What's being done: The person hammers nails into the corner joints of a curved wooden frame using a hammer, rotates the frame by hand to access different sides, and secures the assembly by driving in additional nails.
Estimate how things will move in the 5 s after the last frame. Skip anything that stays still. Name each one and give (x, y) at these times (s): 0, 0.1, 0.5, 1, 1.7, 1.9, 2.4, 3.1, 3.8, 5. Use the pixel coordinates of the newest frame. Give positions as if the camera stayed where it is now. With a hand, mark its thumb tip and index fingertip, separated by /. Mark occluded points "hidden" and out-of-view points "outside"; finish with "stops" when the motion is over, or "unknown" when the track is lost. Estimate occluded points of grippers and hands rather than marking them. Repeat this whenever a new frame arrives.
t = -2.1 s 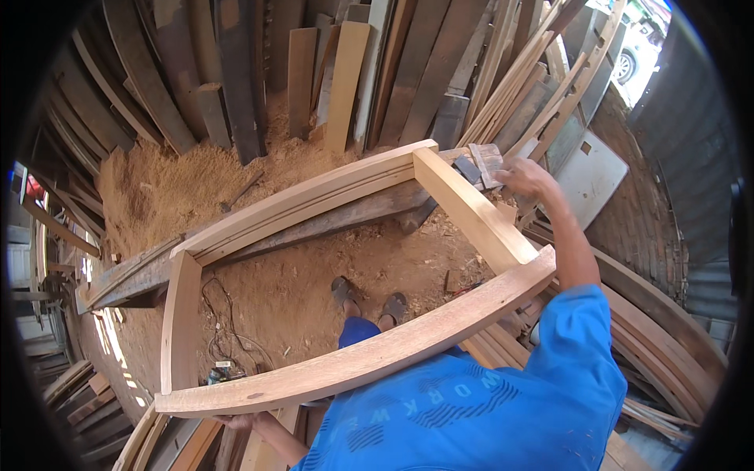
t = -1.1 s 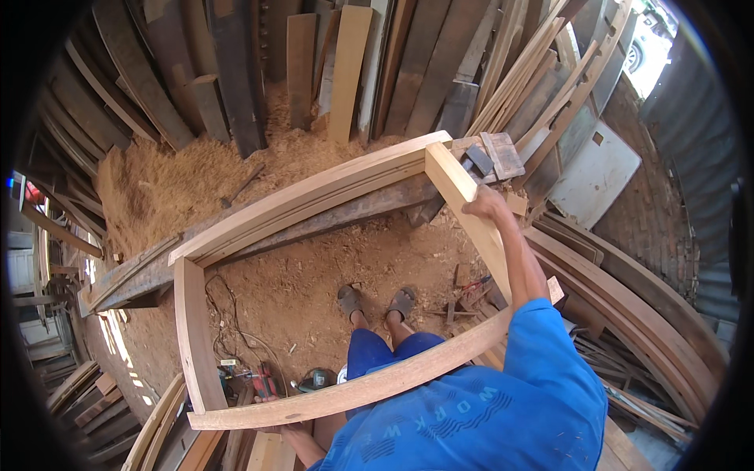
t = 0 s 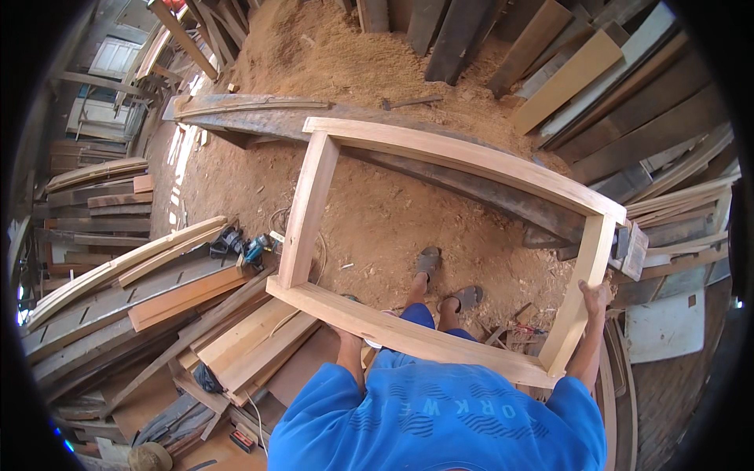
rectangular wooden frame: (465, 159) (464, 154) (469, 150) (489, 147) (505, 112) (516, 88) (517, 35) outside outside (541, 74)
left hand: (328, 312)/(341, 301) (330, 311)/(342, 300) (328, 306)/(342, 295) (322, 279)/(333, 268) (326, 240)/(336, 227) (337, 213)/(347, 202) (342, 194)/(354, 179) (368, 156)/(380, 147) (395, 139)/(403, 136) (465, 164)/(458, 168)
right hand: (581, 282)/(586, 280) (587, 269)/(595, 268) (586, 261)/(602, 255) (583, 258)/(597, 258) (600, 255)/(614, 256) (614, 246)/(629, 243) (641, 202)/(655, 206) (668, 167)/(682, 175) (677, 150)/(692, 152) (649, 197)/(666, 208)

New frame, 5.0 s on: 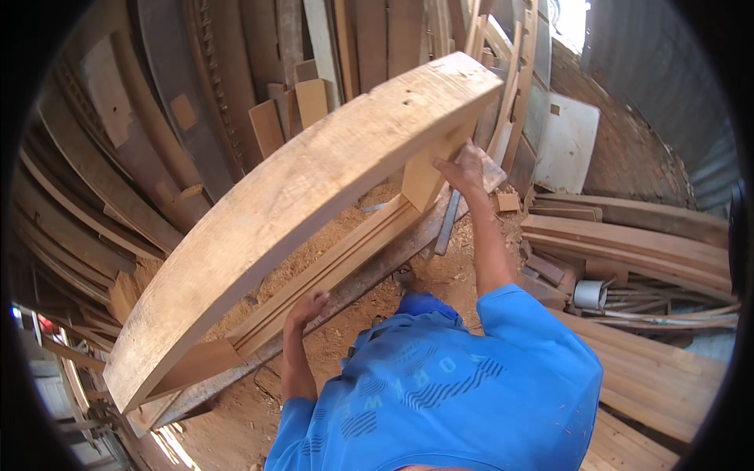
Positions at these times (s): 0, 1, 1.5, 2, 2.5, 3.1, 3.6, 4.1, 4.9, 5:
rectangular wooden frame: (295, 194) (318, 133) (299, 156) (299, 146) (335, 136) (326, 141) (309, 143) (466, 300) stops
left hand: (328, 295)/(329, 300) (389, 57)/(372, 69) (399, 61)/(382, 69) (425, 108)/(416, 53) (415, 63)/(393, 39) (422, 61)/(396, 54) (402, 49)/(377, 39) (493, 205)/(498, 194) (405, 310)/(410, 305) (412, 306)/(416, 303)
right hand: (434, 158)/(453, 140) (446, 169)/(443, 161) (437, 184)/(433, 182) (454, 200)/(454, 201) (466, 231)/(469, 234) (482, 270)/(481, 275) (481, 332)/(479, 335) (477, 331)/(476, 332) (356, 396)/(354, 398) (351, 399)/(351, 402)

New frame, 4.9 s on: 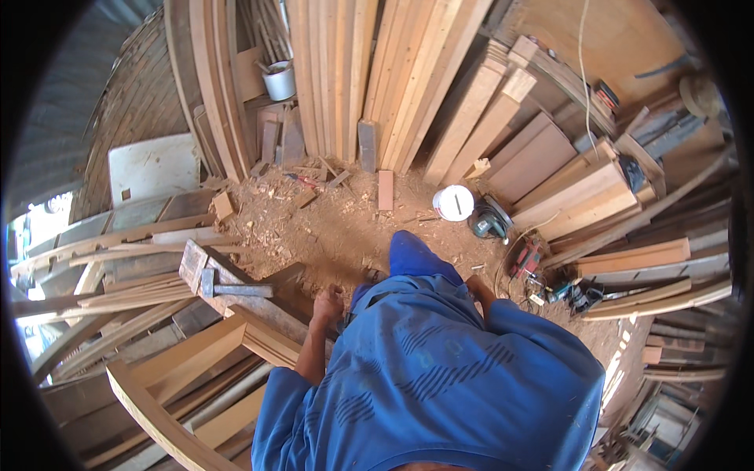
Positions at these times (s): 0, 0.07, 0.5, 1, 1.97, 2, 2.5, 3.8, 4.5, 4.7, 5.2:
long steel nail: hidden hidden hidden hidden hidden hidden hidden (166, 387) (130, 425) (133, 429) (126, 419)
left hand: (344, 295)/(338, 290) (338, 290)/(334, 284) (349, 278)/(339, 281) (372, 260)/(365, 265) (413, 276)/(409, 282) (414, 279)/(410, 285) (435, 265)/(428, 273) (172, 365)/(167, 365) (131, 415)/(136, 416) (133, 413)/(136, 414) (127, 405)/(130, 406)
right hand: (459, 291)/(461, 290) (463, 295)/(467, 293) (479, 268)/(481, 268) (542, 214)/(543, 217) (547, 75)/(549, 73) (546, 74)/(548, 73) (548, 85)/(548, 83) (354, 198)/(357, 192) (260, 246)/(263, 239) (251, 273)/(247, 264) (261, 289)/(256, 276)

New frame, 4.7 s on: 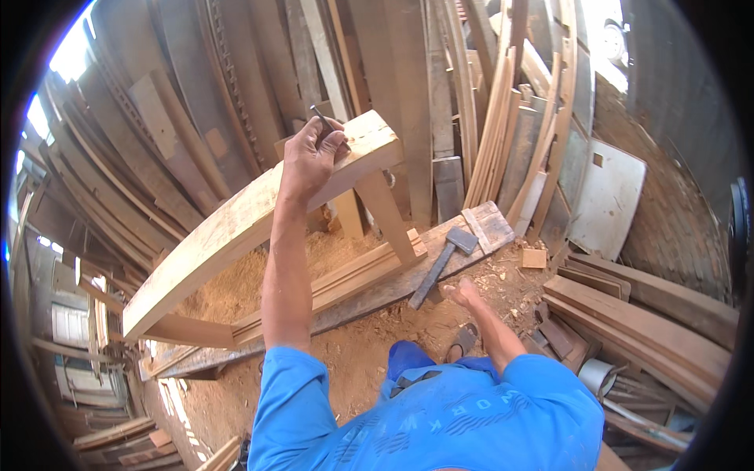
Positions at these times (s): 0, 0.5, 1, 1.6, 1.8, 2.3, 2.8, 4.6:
dark square-headed hammer: (443, 259) (451, 259) (480, 178) (410, 95) (418, 110) (506, 94) (557, 54) hidden
long steel nail: (322, 119) (331, 124) (345, 110) (354, 99) (342, 103) (328, 114) (342, 109) (374, 119)
left hand: (340, 132)/(340, 132) (348, 136)/(348, 137) (353, 129)/(349, 133) (356, 127)/(354, 129) (353, 126)/(352, 126) (344, 130)/(344, 132) (350, 129)/(349, 133) (312, 142)/(310, 138)
right hand: (447, 287)/(459, 282) (432, 277)/(447, 276) (473, 237)/(482, 208) (402, 132)/(410, 89) (413, 145)/(428, 104) (481, 109)/(486, 71) (501, 20)/outside unknown

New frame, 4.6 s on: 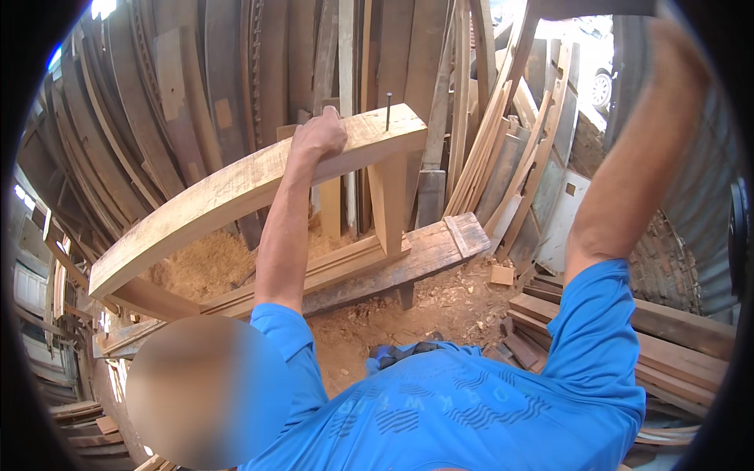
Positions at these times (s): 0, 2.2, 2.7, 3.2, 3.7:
dark square-headed hammer: (589, 7) hidden (572, 84) (435, 130) hidden

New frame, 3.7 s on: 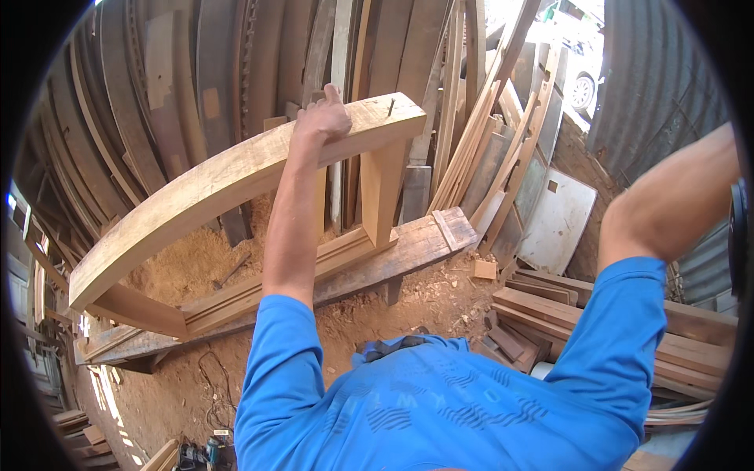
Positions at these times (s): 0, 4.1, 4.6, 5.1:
rectangular wooden frame: (242, 174) (265, 173) (270, 161) (282, 161)
dark square-headed hammer: hidden hidden (516, 96) (603, 51)
left hand: (336, 111)/(332, 93) (344, 114)/(325, 114) (344, 111)/(329, 115) (353, 111)/(336, 110)

